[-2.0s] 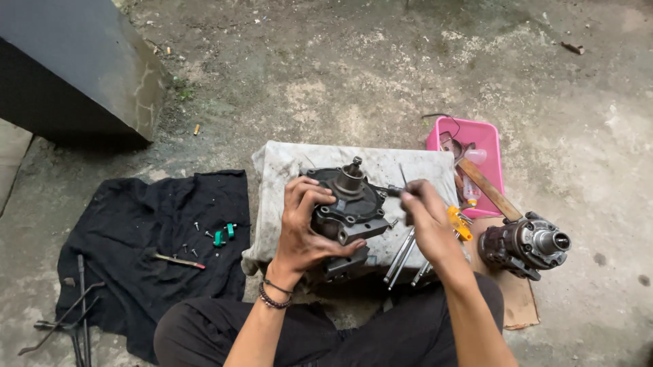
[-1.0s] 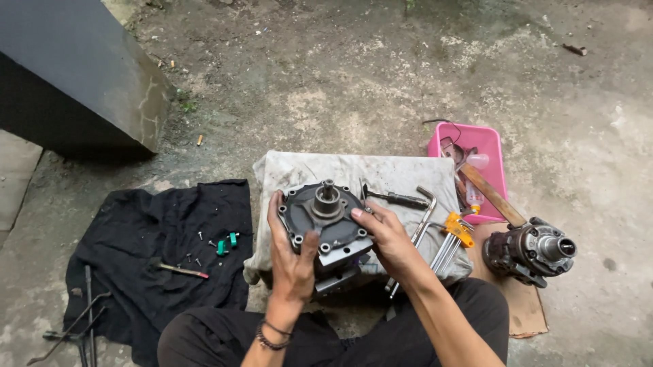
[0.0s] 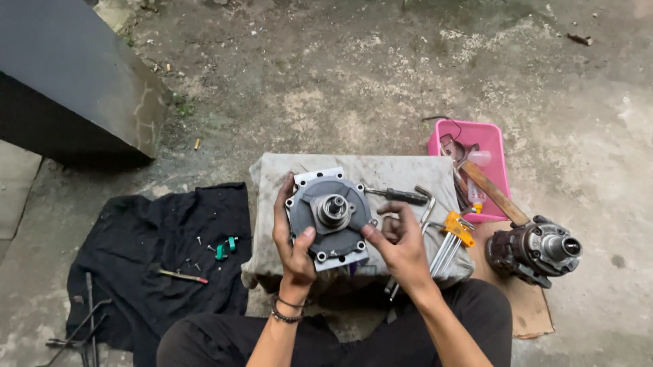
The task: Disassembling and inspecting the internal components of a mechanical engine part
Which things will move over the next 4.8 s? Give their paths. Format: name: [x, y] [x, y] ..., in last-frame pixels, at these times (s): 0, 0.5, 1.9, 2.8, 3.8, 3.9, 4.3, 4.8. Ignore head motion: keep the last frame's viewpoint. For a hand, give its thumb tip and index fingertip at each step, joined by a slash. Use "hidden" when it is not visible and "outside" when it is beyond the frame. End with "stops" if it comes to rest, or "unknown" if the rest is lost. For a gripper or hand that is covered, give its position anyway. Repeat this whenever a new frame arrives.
silver compressor housing: [333, 243] [332, 243] [324, 226] [320, 220] [328, 218] stops
round grey compressor cover with shaft: [329, 216] [328, 218] [328, 212] [359, 198] [434, 212] [433, 212] [415, 201] [395, 217]
left hand: [315, 231]/[290, 178] [315, 228]/[295, 179] [322, 262]/[298, 185] [296, 243]/[297, 186] [300, 230]/[298, 191] [300, 229]/[297, 191] [297, 229]/[296, 190] [297, 228]/[288, 189]
right hand: [366, 228]/[379, 213] [387, 221]/[378, 215] [311, 212]/[321, 185] [370, 187]/[362, 170] [461, 193]/[422, 180] [463, 194]/[423, 184] [399, 188]/[410, 179] [376, 214]/[387, 197]

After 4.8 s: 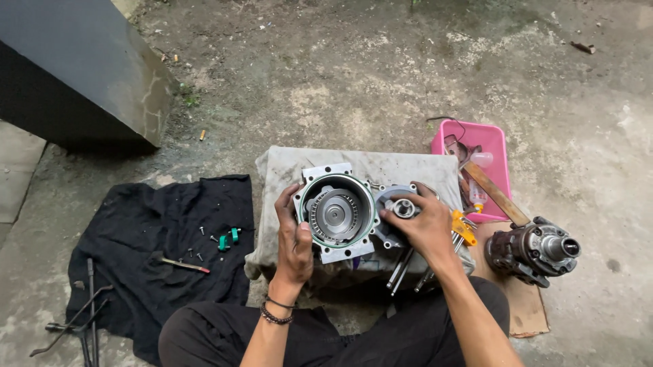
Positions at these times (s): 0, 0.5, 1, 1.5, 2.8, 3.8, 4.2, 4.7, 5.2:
left hand: [306, 222]/[297, 183] [305, 223]/[300, 180] [308, 224]/[308, 187] [307, 223]/[311, 188] [305, 220]/[320, 171] [309, 224]/[324, 169] [322, 230]/[323, 172] [349, 239]/[324, 167] [347, 235]/[322, 168]
right hand: [381, 212]/[392, 196] [381, 221]/[388, 199] [371, 211]/[368, 193] [368, 212]/[365, 198] [365, 200]/[364, 198] [370, 211]/[361, 184] [372, 217]/[365, 184] [367, 215]/[362, 180] [369, 212]/[362, 182]

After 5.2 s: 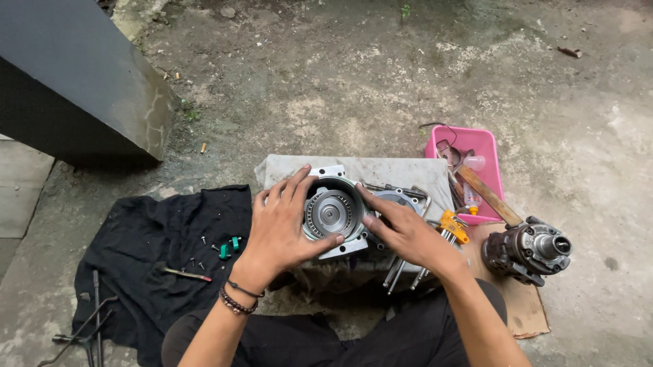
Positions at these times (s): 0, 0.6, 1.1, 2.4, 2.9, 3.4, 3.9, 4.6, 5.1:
left hand: [343, 241]/[317, 177] [344, 242]/[318, 175] [330, 227]/[308, 173] [299, 221]/[291, 191] [298, 221]/[291, 192] [297, 219]/[295, 191] [297, 220]/[308, 189] [295, 223]/[309, 183] [295, 219]/[321, 178]
right hand: [363, 217]/[356, 189] [355, 234]/[354, 187] [357, 232]/[362, 180] [369, 223]/[368, 207] [368, 219]/[369, 206] [367, 220]/[364, 204] [366, 221]/[362, 196] [362, 222]/[352, 188] [361, 227]/[345, 183]

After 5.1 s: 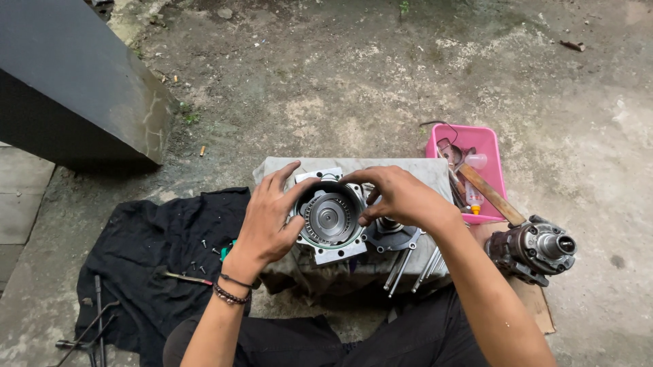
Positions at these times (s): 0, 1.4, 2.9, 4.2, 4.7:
left hand: [295, 220]/[321, 178] [297, 223]/[316, 179] [298, 212]/[306, 182] [304, 202]/[315, 175] [291, 207]/[304, 182]
right hand: [362, 227]/[346, 183] [359, 228]/[343, 183] [368, 211]/[360, 191] [349, 200]/[337, 177] [373, 200]/[363, 185]

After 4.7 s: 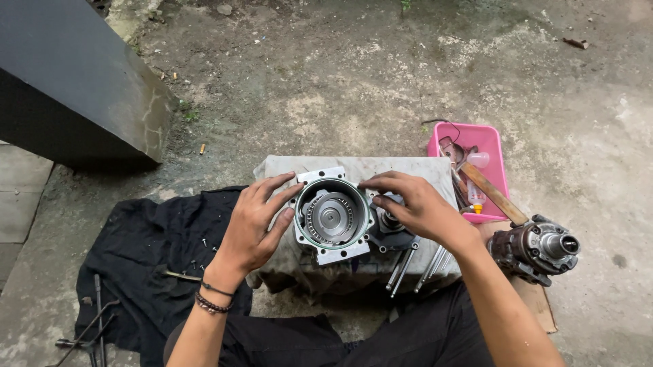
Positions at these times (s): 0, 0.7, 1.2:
left hand: [292, 209]/[305, 184] [302, 222]/[306, 188] [309, 234]/[305, 192]

